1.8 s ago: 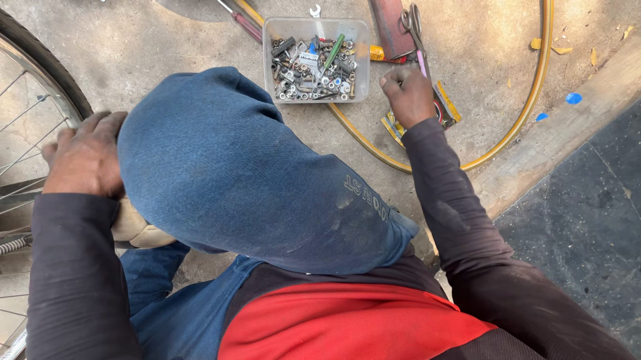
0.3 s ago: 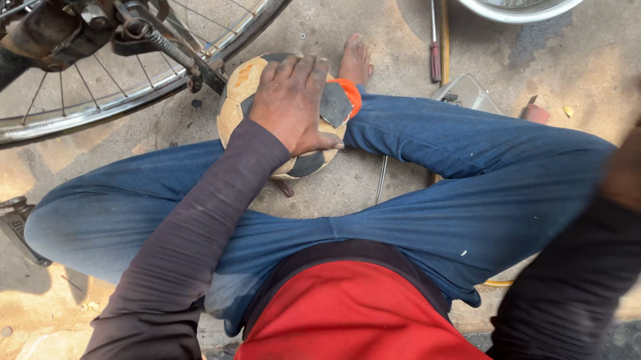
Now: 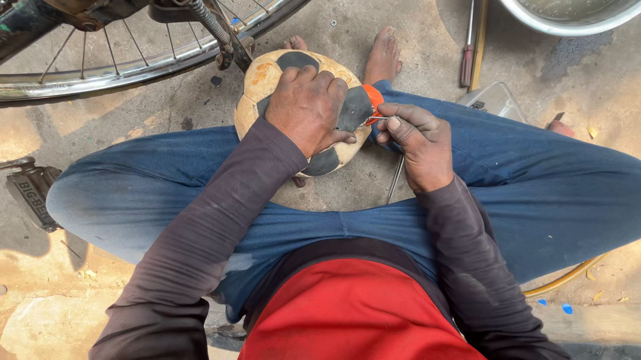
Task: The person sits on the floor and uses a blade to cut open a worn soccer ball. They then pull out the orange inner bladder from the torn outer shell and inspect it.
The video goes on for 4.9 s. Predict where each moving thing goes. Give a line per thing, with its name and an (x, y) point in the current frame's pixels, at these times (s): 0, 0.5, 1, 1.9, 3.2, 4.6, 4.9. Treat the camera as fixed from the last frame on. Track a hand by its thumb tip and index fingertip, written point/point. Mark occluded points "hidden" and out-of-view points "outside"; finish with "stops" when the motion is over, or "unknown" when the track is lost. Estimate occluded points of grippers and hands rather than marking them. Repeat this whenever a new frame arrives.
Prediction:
worn soccer ball: (301, 113) (301, 112) (300, 111) (297, 108) (301, 108) (356, 73) (344, 77)
orange rubber bladder: (372, 100) (373, 93) (371, 94) (365, 85) (366, 87) (376, 72) (351, 84)
metal inflation needle: (377, 118) (365, 113) (357, 113) hidden (358, 100) hidden hidden
left hand: (354, 144)/(332, 95) (355, 146)/(332, 96) (353, 146)/(335, 93) (344, 127)/(332, 88) (346, 146)/(337, 54) (350, 80)/(337, 77) (334, 86)/(327, 84)
right hand: (391, 117)/(383, 105) (371, 117)/(365, 107) (361, 115)/(366, 110) (349, 109)/(358, 106) (358, 108)/(365, 83) (409, 64)/(395, 57) (385, 66)/(376, 63)

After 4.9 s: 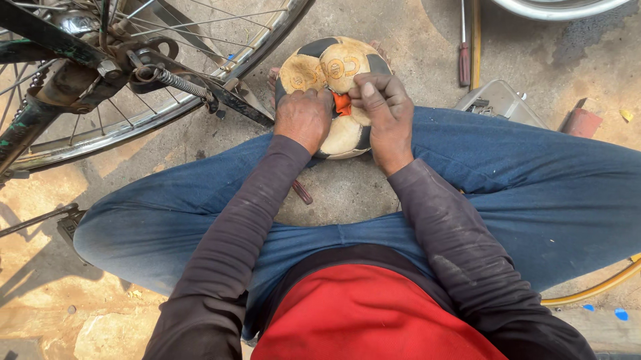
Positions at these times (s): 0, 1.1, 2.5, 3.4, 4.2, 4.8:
worn soccer ball: (334, 97) (342, 88) (328, 136) (336, 138) (337, 174) (332, 141)
orange rubber bladder: (342, 103) hidden (354, 102) (346, 97) (364, 189) (370, 138)
metal inflation needle: hidden hidden (366, 85) (361, 107) (371, 213) (389, 161)
left hand: (328, 105)/(322, 104) (336, 140)/(316, 50) (346, 149)/(318, 60) (333, 125)/(332, 110) (384, 115)/(369, 121) (372, 62)/(345, 79)
right hand: (367, 84)/(361, 81) (332, 96)/(337, 89) (377, 78)/(370, 77) (359, 100)/(360, 103) (368, 207)/(373, 210) (392, 154)/(390, 154)

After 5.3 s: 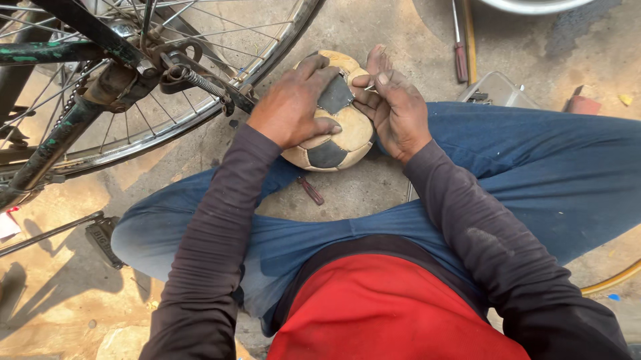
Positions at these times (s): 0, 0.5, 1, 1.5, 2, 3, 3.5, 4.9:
orange rubber bladder: (355, 116) (332, 101) (318, 108) (326, 85) (306, 104) (317, 110) hidden (373, 118)
metal inflation needle: (369, 88) (366, 98) (357, 126) (351, 125) (320, 148) (387, 90) (414, 67) (414, 67)
left hand: (338, 129)/(334, 67) (322, 110)/(314, 102) (304, 95)/(300, 104) (320, 108)/(321, 90) (294, 80)/(289, 91) (299, 106)/(303, 98) (345, 121)/(342, 112) (378, 49)/(357, 59)
right hand: (382, 76)/(370, 75) (380, 86)/(365, 85) (361, 116)/(349, 115) (357, 115)/(350, 120) (319, 150)/(323, 141) (427, 43)/(447, 25) (325, 91)/(369, 59) (362, 109)/(397, 125)

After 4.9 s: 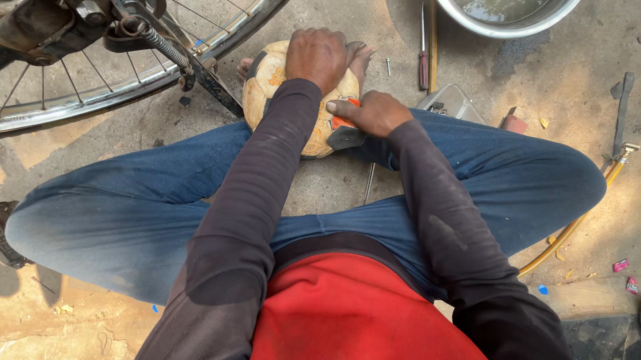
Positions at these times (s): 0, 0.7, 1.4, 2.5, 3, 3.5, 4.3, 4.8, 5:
worn soccer ball: (301, 100) (303, 101) (303, 101) (307, 110) (309, 110) (309, 114) (315, 112) (315, 117) (315, 117)
orange rubber bladder: (346, 113) (351, 123) (349, 124) (356, 143) (365, 138) (356, 144) (372, 136) (364, 146) (367, 141)
left hand: (357, 44)/(333, 50) (360, 42)/(339, 48) (353, 32)/(335, 47) (360, 44)/(341, 56) (364, 50)/(345, 64) (362, 47)/(344, 61) (367, 49)/(349, 63) (367, 53)/(350, 68) (366, 57)/(349, 71)
right hand: (337, 102)/(368, 123) (353, 132)/(367, 140) (355, 130)/(364, 142) (355, 145)/(366, 157) (340, 114)/(376, 125) (360, 149)/(358, 160) (358, 115)/(376, 129) (369, 141)/(378, 150) (383, 110)/(390, 123)

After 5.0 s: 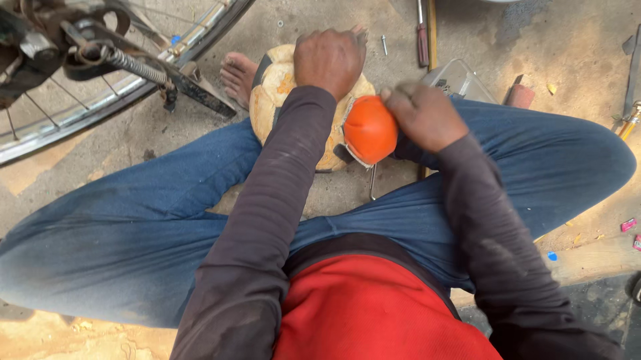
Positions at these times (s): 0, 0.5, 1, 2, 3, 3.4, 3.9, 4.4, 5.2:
worn soccer ball: (311, 107) (312, 105) (314, 111) (318, 115) (326, 120) (331, 117) (329, 118) (328, 121) (338, 149)
orange rubber bladder: (371, 129) (372, 132) (371, 138) (373, 146) (371, 159) (383, 136) (375, 109) (371, 123) (302, 141)
left hand: (362, 35)/(344, 52) (361, 26)/(343, 43) (364, 42)/(345, 59) (370, 45)/(355, 51) (366, 36)/(352, 47) (375, 42)/(355, 59) (370, 36)/(352, 46) (367, 165)/(374, 63) (329, 116)/(284, 115)
right hand: (386, 95)/(393, 107) (374, 114)/(371, 123) (389, 112)/(399, 121) (386, 136)/(399, 145) (389, 170)/(409, 184) (418, 90)/(416, 103) (367, 115)/(378, 101) (389, 103)/(373, 80) (379, 15)/(379, 12)

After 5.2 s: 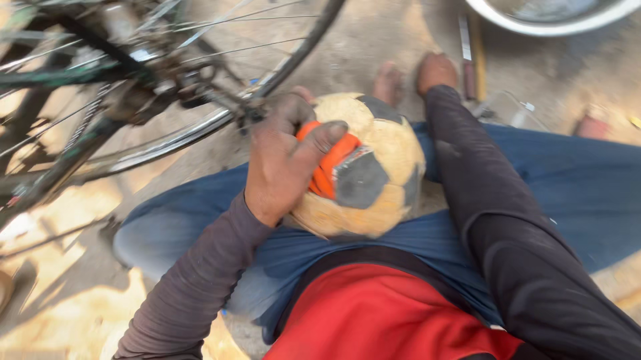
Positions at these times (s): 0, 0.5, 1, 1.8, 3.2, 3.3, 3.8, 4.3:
worn soccer ball: (353, 166) (230, 294) (217, 318) (239, 296) (236, 293) (237, 290) (240, 292) (247, 281)
orange rubber bladder: (322, 158) (175, 306) (187, 321) (214, 279) (242, 277) (242, 271) (232, 287) (254, 259)
metal inflation needle: hidden hidden (253, 289) (251, 283) hidden hidden (277, 265) (298, 242)
left hand: (343, 137)/(311, 137) (156, 258)/(153, 276) (147, 288)/(194, 246) (245, 305)/(218, 252) (263, 296)/(244, 256) (261, 292)/(245, 255) (258, 311)/(241, 247) (280, 284)/(266, 226)
right hand: (425, 55)/(426, 52) (368, 25)/(375, 2) (280, 276)/(281, 227) (251, 294)/(261, 273) (247, 282)/(258, 274) (250, 284)/(260, 267) (292, 338)/(248, 230) (300, 306)/(261, 207)

